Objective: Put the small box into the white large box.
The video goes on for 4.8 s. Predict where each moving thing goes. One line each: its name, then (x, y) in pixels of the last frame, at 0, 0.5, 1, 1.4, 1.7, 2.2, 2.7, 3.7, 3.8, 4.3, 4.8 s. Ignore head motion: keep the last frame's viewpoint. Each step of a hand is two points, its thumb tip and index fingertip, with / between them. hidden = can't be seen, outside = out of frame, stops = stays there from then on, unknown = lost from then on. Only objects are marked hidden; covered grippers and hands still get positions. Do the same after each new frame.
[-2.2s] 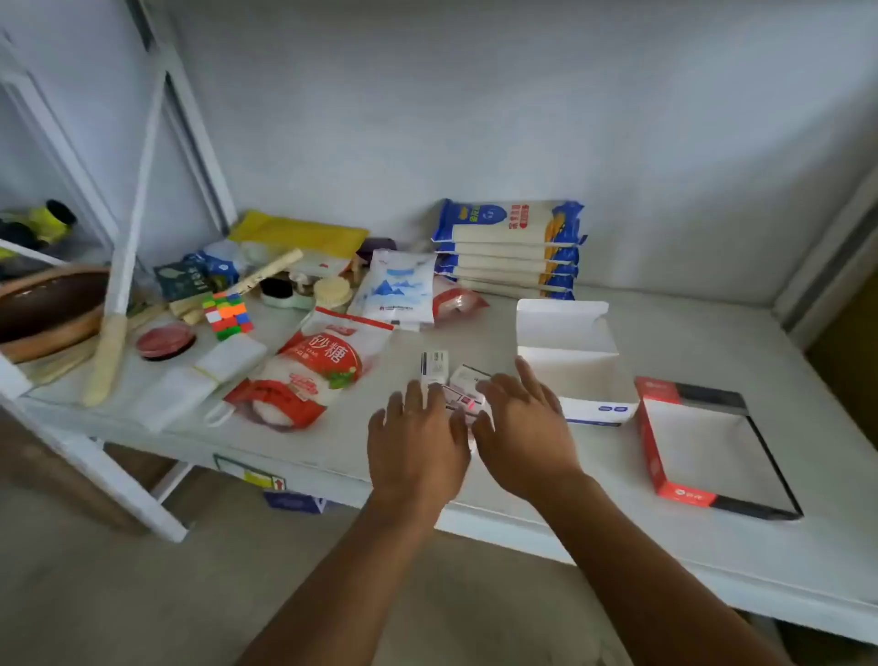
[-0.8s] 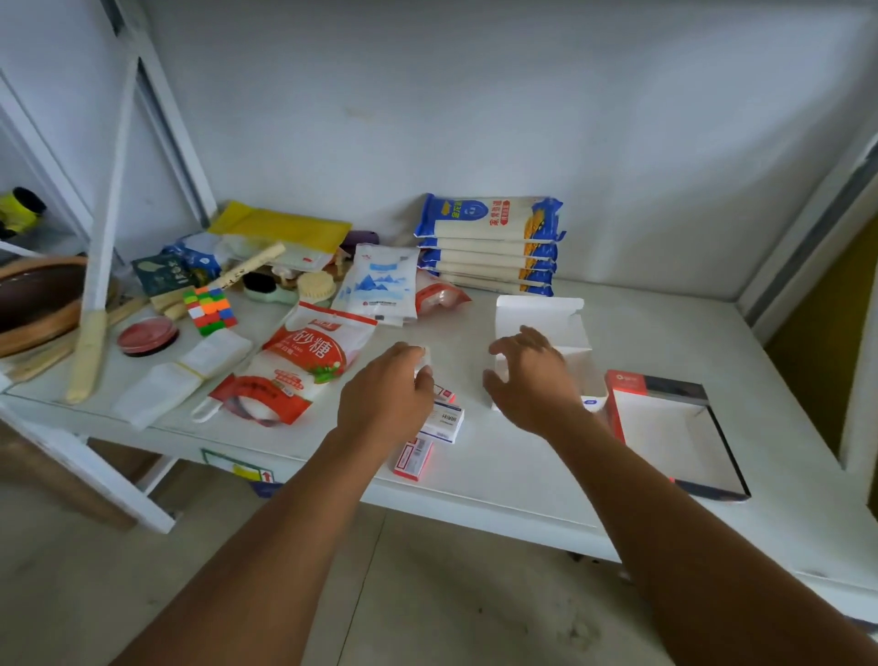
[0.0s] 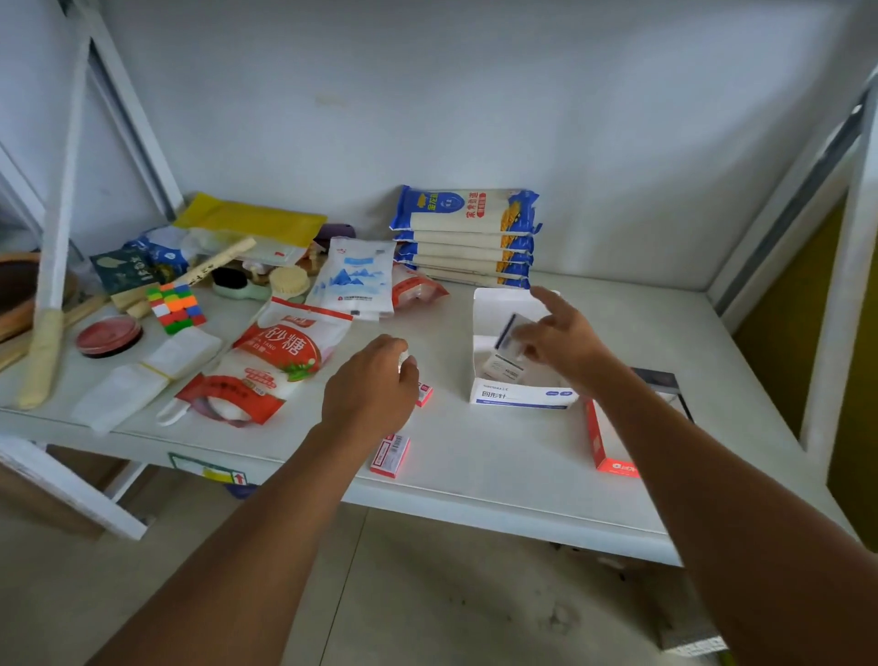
small white staple box: (514, 336) (536, 374) (536, 374) (536, 374) (536, 374) (536, 374) (536, 374) hidden hidden hidden hidden
small white staple box: (391, 353) (391, 353) (391, 353) (391, 353) (391, 353) (391, 353) (385, 348) (536, 363) stops
small white staple box: hidden hidden hidden (392, 374) (489, 347) (495, 365) (500, 383) stops
small red staple box: (390, 455) (390, 455) (390, 455) (390, 455) (390, 455) (390, 455) (390, 455) (390, 455) (390, 455) (387, 448) (497, 391)
left hand: (414, 358)/(403, 340) (409, 355)/(397, 343) (366, 350)/(358, 343) (374, 349)/(364, 337) (399, 354)/(387, 341) (376, 352)/(366, 343) (378, 346)/(368, 335) (441, 349)/(433, 347) (443, 351)/(435, 352) (394, 350)/(385, 342) (436, 364)/(429, 361)
right hand: (516, 333)/(527, 297) (515, 345)/(529, 339) (377, 420)/(364, 381) (386, 382)/(389, 357) (492, 355)/(499, 336) (455, 336)/(451, 336) (387, 367)/(399, 344) (582, 318)/(596, 313) (588, 333)/(594, 328) (366, 478)/(380, 414) (484, 401)/(493, 373)

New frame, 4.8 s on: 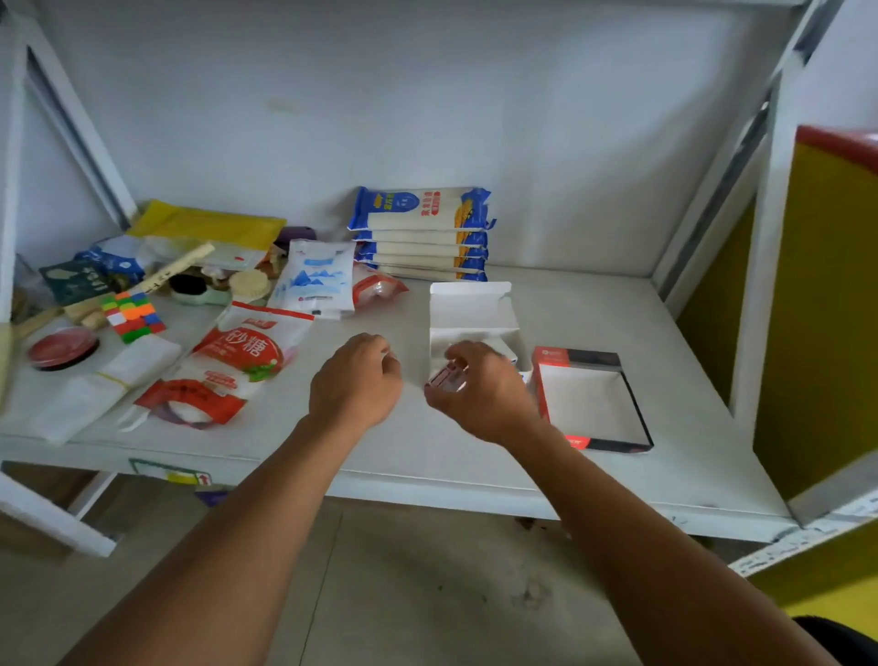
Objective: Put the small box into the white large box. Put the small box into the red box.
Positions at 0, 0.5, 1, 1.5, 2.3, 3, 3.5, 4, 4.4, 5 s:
large white box with lid: (476, 334) (476, 334) (476, 334) (476, 334) (476, 334) (476, 334) (476, 334) (482, 384) stops
small white staple box: (452, 353) (452, 353) (452, 353) (452, 353) (452, 353) (452, 353) (452, 353) (463, 388) (459, 382) (469, 386)
small red staple box: (447, 376) (578, 383) stops
small red staple box: (374, 383) (374, 383) (398, 370) (427, 355) (508, 383) (594, 413) stops
left hand: (389, 355)/(384, 353) (489, 367)/(489, 373) (346, 344)/(340, 323) (409, 351)/(396, 329) (467, 363)/(470, 362) (407, 366)/(408, 356) (435, 362)/(432, 351) (431, 361)/(428, 352) stops
right hand: (434, 387)/(444, 361) (568, 372)/(591, 361) (365, 370)/(371, 354) (423, 362)/(436, 338) (552, 382)/(556, 366) (485, 411)/(484, 406) (477, 392)/(501, 376) (479, 400)/(480, 384) (462, 405)/(469, 386) (486, 396)/(460, 371)

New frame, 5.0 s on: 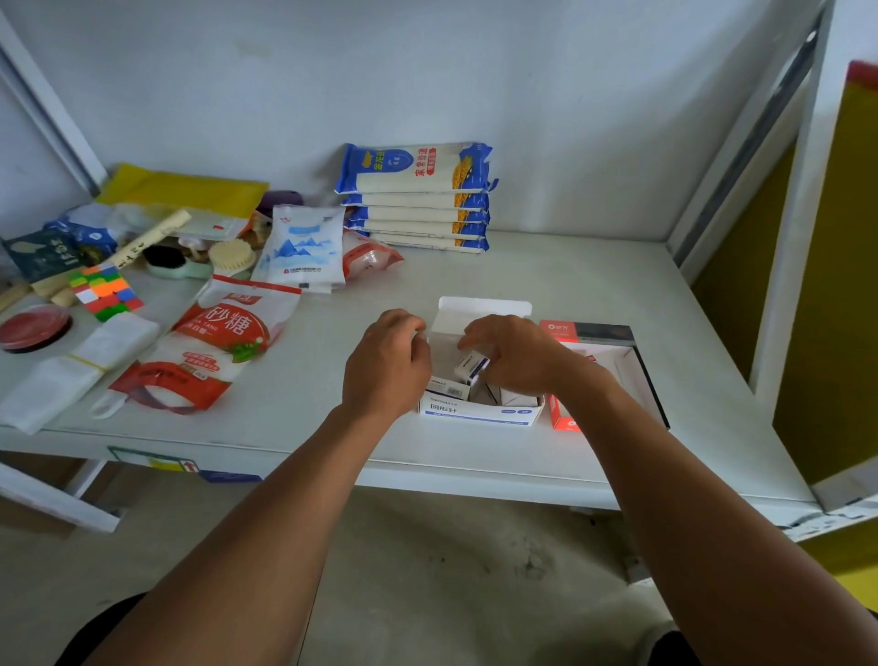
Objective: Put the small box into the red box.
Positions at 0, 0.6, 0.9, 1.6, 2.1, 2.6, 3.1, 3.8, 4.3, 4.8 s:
small white staple box: (471, 367) (452, 368) (442, 369) stops
small white staple box: (447, 389) (447, 389) (447, 389) (447, 389) (442, 392) (458, 352) (449, 368) (454, 393) (447, 368) (450, 370)
right hand: (489, 376)/(460, 349) (436, 365)/(452, 351) (475, 362)/(460, 342) (475, 357)/(466, 342) (446, 403)/(446, 379) (469, 367)/(455, 332) (460, 380)/(464, 354) (462, 397)/(464, 373) (450, 393)/(461, 360) (452, 389)/(453, 337)

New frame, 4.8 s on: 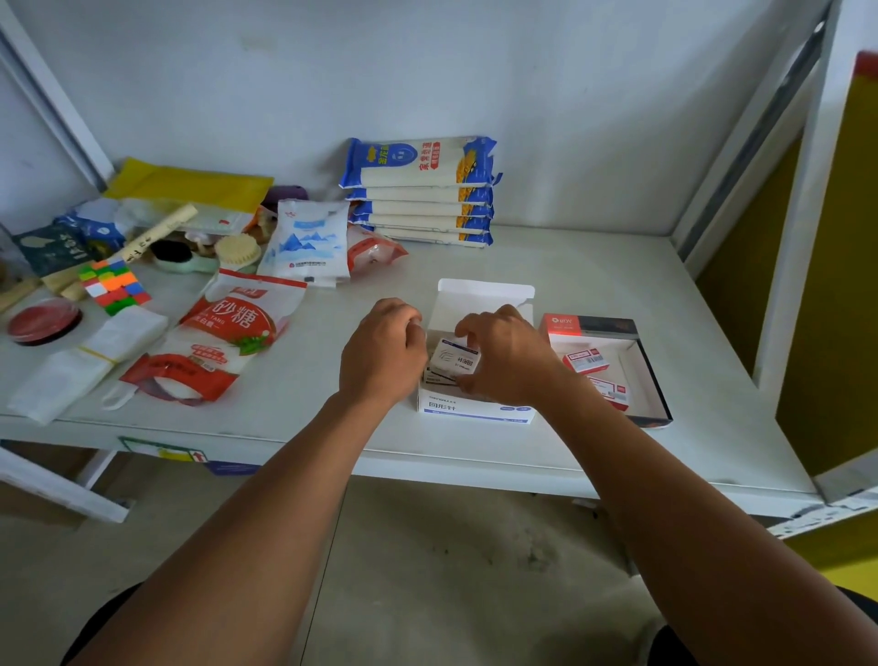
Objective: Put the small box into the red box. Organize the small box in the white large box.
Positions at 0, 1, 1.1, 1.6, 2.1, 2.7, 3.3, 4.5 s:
small white staple box: (454, 360) (449, 378) (454, 371) (453, 381) (457, 384) (462, 388) (447, 389) (447, 388)
right hand: (456, 381)/(457, 330) (448, 380)/(471, 343) (447, 363)/(465, 337) (454, 362)/(450, 359) (444, 368)/(441, 369) (472, 384)/(459, 373) (459, 385)/(457, 375) (483, 367)/(504, 356)

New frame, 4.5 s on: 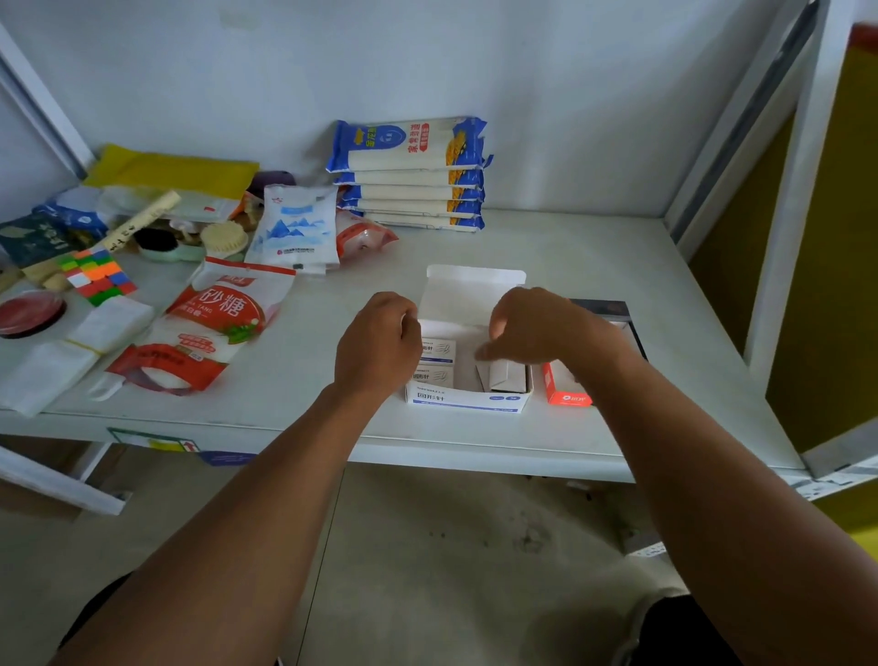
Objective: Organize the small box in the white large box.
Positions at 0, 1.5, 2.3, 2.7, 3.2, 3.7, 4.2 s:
small white staple box: (484, 373) (484, 373) (484, 373) (478, 346) (490, 320) (486, 343) (484, 372)
small white staple box: (506, 375) (496, 346) (440, 356) stops
left hand: (408, 315)/(410, 315) (429, 315)/(428, 307) (398, 306)/(405, 306) (400, 309)/(408, 308) stops
right hand: (474, 351)/(496, 340) (502, 369)/(501, 329) (478, 344)/(484, 310) (464, 360)/(491, 335) (481, 285)/(476, 303) (474, 373)/(478, 319) (509, 365)/(510, 336)

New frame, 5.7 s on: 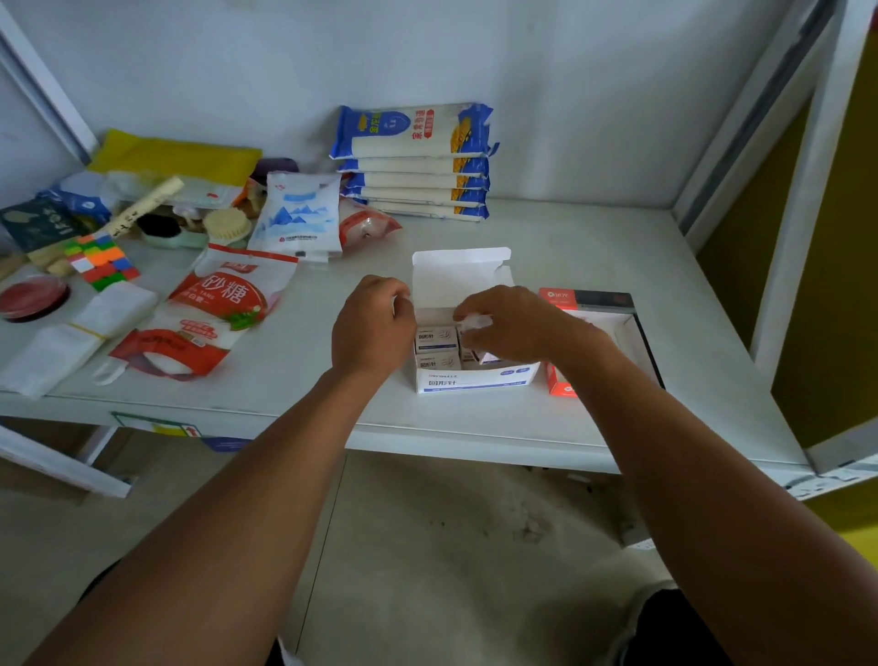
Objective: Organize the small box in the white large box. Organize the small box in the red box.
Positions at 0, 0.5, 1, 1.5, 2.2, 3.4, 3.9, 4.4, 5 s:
small red staple box: (587, 332) (587, 332) (587, 332) (587, 332) (587, 332) (575, 341) (582, 323) (570, 336) (565, 325)
left hand: (401, 294)/(405, 295) (409, 297)/(413, 296) (414, 299)/(418, 300) (417, 303)/(418, 307) (415, 306)/(421, 314) (483, 295)/(486, 289) (474, 297)/(481, 293) (472, 299)/(477, 294) (462, 298)/(470, 296)
right hand: (461, 337)/(454, 320) (483, 334)/(498, 330) (480, 359)/(494, 345) (467, 367)/(470, 359) (509, 351)/(509, 326) (563, 351)/(574, 326) (570, 312)/(584, 319) (584, 345)/(573, 314) (566, 335)/(580, 322)

